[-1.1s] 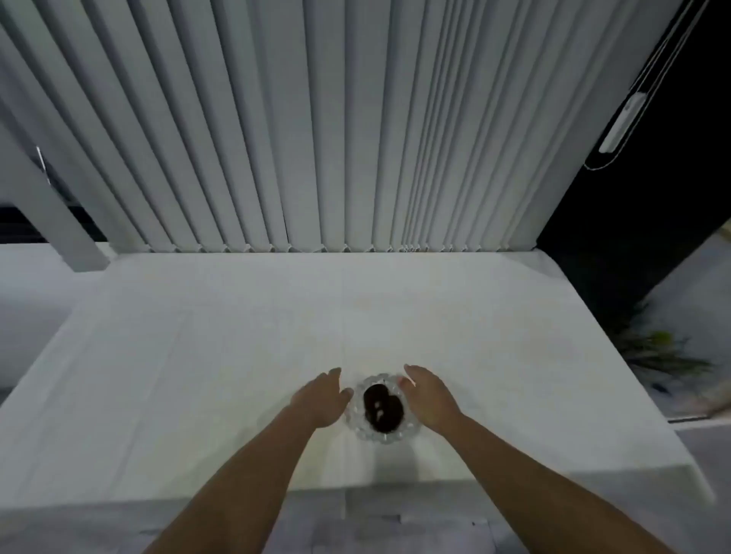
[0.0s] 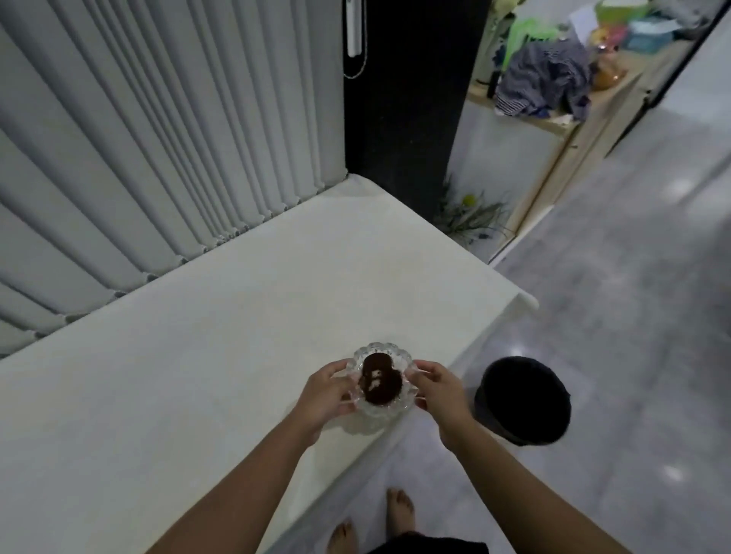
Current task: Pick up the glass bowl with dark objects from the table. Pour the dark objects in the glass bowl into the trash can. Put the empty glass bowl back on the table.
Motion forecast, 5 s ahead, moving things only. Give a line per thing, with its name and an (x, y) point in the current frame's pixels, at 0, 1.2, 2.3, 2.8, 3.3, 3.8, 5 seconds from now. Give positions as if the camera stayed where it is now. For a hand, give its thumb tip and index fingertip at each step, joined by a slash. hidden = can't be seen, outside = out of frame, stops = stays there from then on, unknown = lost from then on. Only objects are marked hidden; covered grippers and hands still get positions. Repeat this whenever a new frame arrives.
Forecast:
scalloped clear glass bowl: (380, 380) (581, 370) (541, 387) (527, 396) (508, 412) (511, 417) (579, 364)
pile of dark brown bits: (380, 379) (581, 368) hidden hidden hidden hidden hidden
left hand: (359, 380)/(359, 367) (564, 361)/(561, 353) (522, 378)/(529, 370) (513, 390)/(518, 384) (486, 389)/(488, 375) (483, 388)/(488, 376) (551, 349)/(556, 339)
right hand: (409, 372)/(410, 369) (599, 382)/(599, 373) (555, 401)/(559, 389) (538, 406)/(538, 393) (522, 425)/(518, 411) (522, 430)/(520, 417) (598, 374)/(593, 373)

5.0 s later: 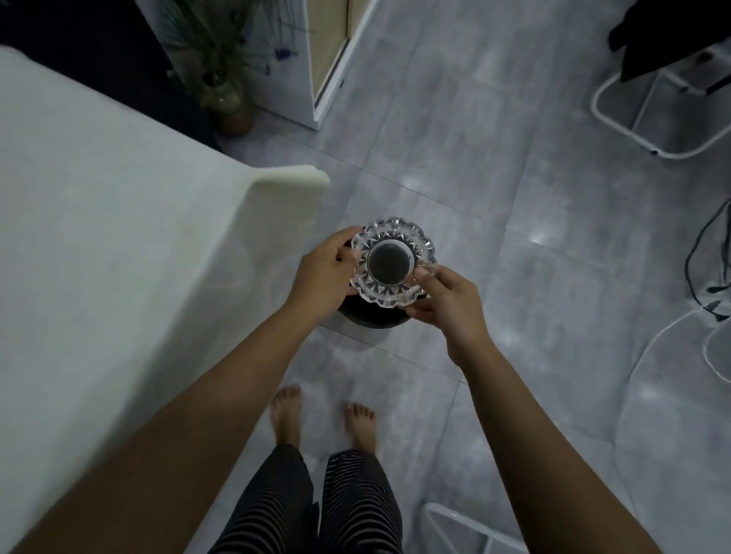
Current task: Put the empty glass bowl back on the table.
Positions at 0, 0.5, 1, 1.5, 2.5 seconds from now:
scalloped clear glass bowl: (392, 263) (238, 315) outside outside outside
left hand: (352, 250)/(360, 226) (164, 336)/(153, 281) outside outside outside
right hand: (418, 271)/(409, 274) (288, 302)/(275, 308) outside outside outside

